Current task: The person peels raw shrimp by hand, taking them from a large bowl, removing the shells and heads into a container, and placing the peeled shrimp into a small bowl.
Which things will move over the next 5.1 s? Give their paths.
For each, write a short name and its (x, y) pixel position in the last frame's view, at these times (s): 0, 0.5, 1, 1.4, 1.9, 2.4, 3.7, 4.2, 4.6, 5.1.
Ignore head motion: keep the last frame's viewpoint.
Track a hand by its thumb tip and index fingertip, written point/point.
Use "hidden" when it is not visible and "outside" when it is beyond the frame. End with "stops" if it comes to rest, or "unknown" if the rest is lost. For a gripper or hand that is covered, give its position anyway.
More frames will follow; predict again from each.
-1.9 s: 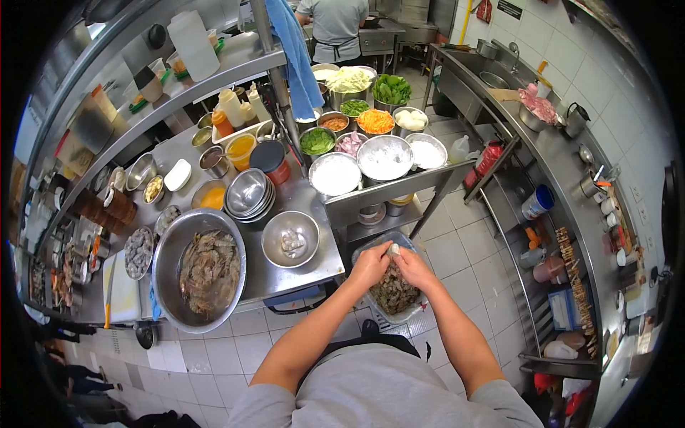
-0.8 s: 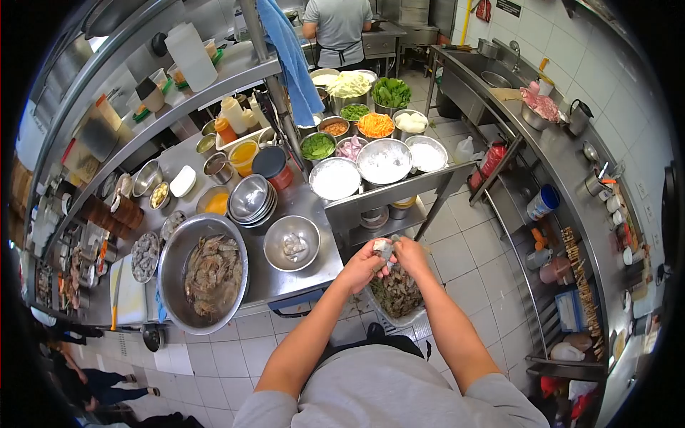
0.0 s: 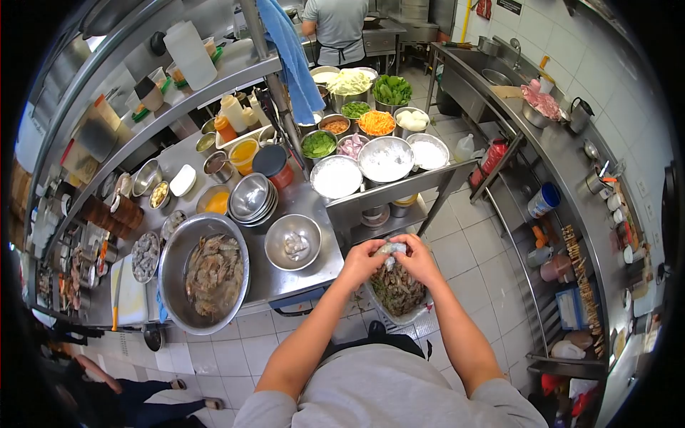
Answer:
raw grey shrimp: (391, 251) (368, 266) (385, 269) (376, 260) (369, 256) (370, 251) (369, 258) (374, 261) (350, 280) (325, 292)
left hand: (386, 256)/(386, 241) (366, 256)/(369, 260) (375, 262)/(377, 261) (371, 248)/(371, 239) (371, 254)/(374, 252) (365, 247)/(369, 243) (361, 242)/(365, 239) (371, 263)/(366, 244) (347, 279)/(347, 256) (320, 298)/(323, 273)
right hand: (395, 253)/(393, 237) (372, 260)/(370, 256) (380, 251)/(379, 252) (385, 253)/(383, 252) (376, 256)/(376, 252) (370, 257)/(373, 251) (383, 260)/(385, 258) (388, 256)/(384, 239) (355, 286)/(352, 273) (329, 293)/(330, 295)

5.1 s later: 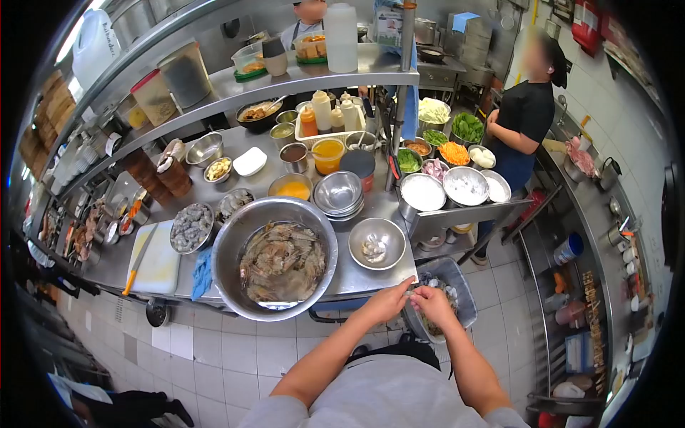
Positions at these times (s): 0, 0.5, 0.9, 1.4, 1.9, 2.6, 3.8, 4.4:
raw grey shrimp: (410, 292) (396, 262) hidden hidden hidden hidden hidden hidden
raw grey shrimp: hidden hidden hidden hidden (258, 268) (414, 240) (463, 261) (464, 266)
left hand: (407, 297)/(412, 274) (400, 265)/(402, 249) (317, 250)/(313, 239) (273, 265)/(264, 259) (268, 274)/(260, 263) (412, 244)/(416, 229) (462, 265)/(460, 250) (467, 266)/(475, 255)
right hand: (412, 294)/(411, 296) (458, 276)/(458, 272) (463, 296)/(463, 300) (439, 291)/(437, 294) (428, 289)/(425, 291) (413, 246)/(410, 237) (460, 261)/(460, 260) (466, 255)/(465, 258)

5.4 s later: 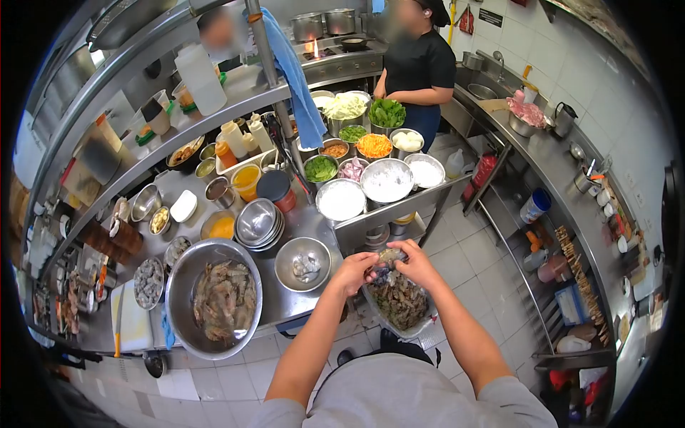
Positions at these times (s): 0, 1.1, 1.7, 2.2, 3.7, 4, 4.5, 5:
raw grey shrimp: (387, 260) (387, 270) (382, 267) (381, 267) (367, 261) (366, 259) (381, 267) (376, 256)
left hand: (378, 254)/(381, 254) (380, 260)/(381, 266) (386, 256)/(383, 254) (377, 255)/(379, 253) (357, 251)/(362, 251) (350, 248)/(357, 246) (375, 257)/(383, 252) (374, 261)/(374, 257)
right hand: (397, 261)/(390, 244) (388, 255)/(387, 253) (389, 256)/(385, 252) (385, 253)/(382, 253) (380, 261)/(384, 258) (396, 266)/(400, 262) (385, 265)/(383, 253) (382, 257)/(384, 249)

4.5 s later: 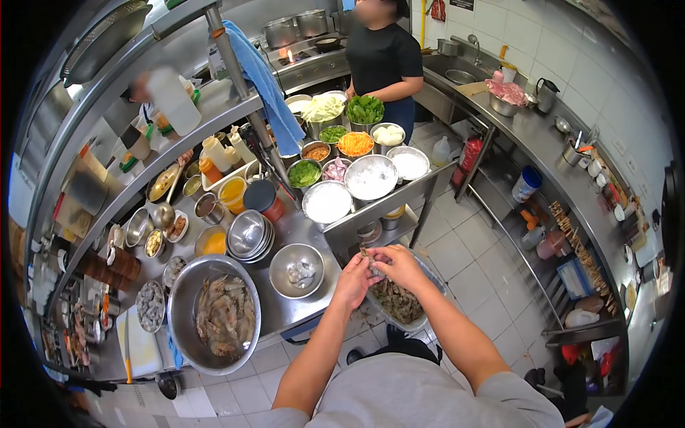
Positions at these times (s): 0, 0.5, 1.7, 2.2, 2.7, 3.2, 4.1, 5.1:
raw grey shrimp: (372, 265) (366, 255) (176, 301) (148, 267) hidden hidden hidden hidden
raw grey shrimp: hidden hidden hidden hidden hidden (210, 291) (274, 284) (392, 277)
left hand: (366, 255)/(374, 250) (365, 260)/(365, 256) (165, 300)/(166, 296) (146, 268)/(145, 263) (155, 278)/(154, 271) (216, 293)/(214, 284) (249, 272)/(244, 256) (388, 274)/(402, 260)
right hand: (376, 263)/(373, 250) (372, 255)/(373, 247) (417, 284)/(416, 276) (462, 307)/(461, 303) (460, 319)/(460, 316) (407, 298)/(411, 304) (317, 304)/(305, 282) (394, 272)/(400, 275)

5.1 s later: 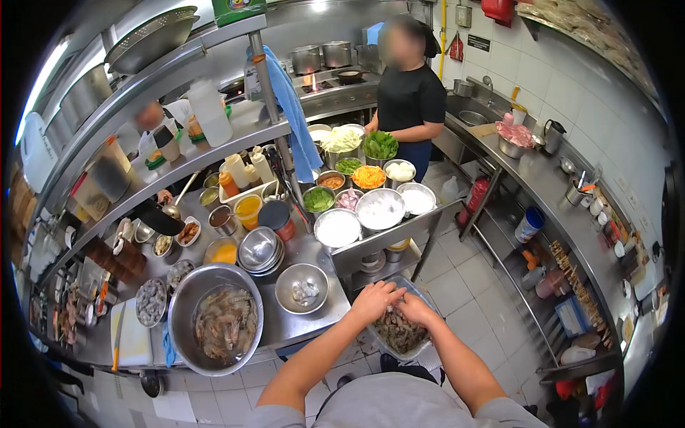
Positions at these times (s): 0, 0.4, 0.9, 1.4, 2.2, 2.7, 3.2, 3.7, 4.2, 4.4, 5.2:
raw grey shrimp: (392, 303) (395, 290) (393, 288) (398, 285) (390, 292) (394, 303) (388, 297) (399, 291) (395, 289) (398, 292) (386, 308)
left hand: (389, 299)/(402, 286) (393, 292)/(397, 280) (391, 293)/(392, 279) (397, 292)/(401, 272) (388, 296)/(394, 287) (390, 308)/(394, 311) (382, 302)/(384, 301) (391, 291)/(389, 287) (390, 292)/(387, 289) (390, 292)/(389, 286) (385, 303)/(384, 307)
right hand: (394, 298)/(399, 302) (396, 292)/(398, 288) (392, 289)/(394, 288) (403, 278)/(400, 279) (407, 287)/(399, 271) (401, 292)/(393, 288) (413, 285)/(412, 279) (399, 294)/(403, 287) (399, 299)/(403, 297) (402, 296)/(404, 285) (390, 307)/(389, 304)

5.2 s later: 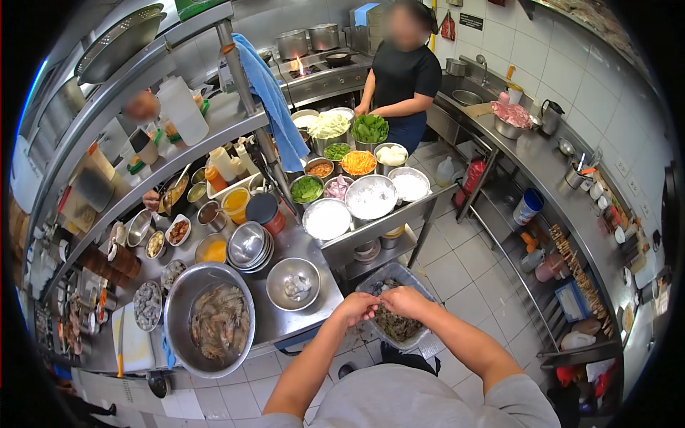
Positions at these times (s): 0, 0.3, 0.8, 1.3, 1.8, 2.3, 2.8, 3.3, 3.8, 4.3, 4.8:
raw grey shrimp: (380, 302) (383, 304) (381, 280) (379, 287) (375, 279) (377, 281) (377, 286) (369, 291) (344, 325) (338, 316) (294, 330)
left hand: (379, 297)/(378, 301) (379, 291)/(379, 294) (380, 276)/(373, 270) (378, 280)/(381, 281) (374, 275)/(375, 277) (369, 271)/(374, 269) (364, 271)/(370, 268) (361, 277)/(362, 274) (356, 309)/(355, 311) (345, 312)/(342, 307) (286, 308)/(290, 305)
right hand: (384, 301)/(383, 298) (384, 292)/(382, 290) (387, 281)/(387, 280) (383, 287)/(384, 283) (377, 283)/(382, 277) (384, 272)/(383, 275) (389, 283)/(389, 270) (378, 278)/(376, 275) (323, 384)/(324, 383) (336, 382)/(328, 385) (364, 379)/(352, 382)

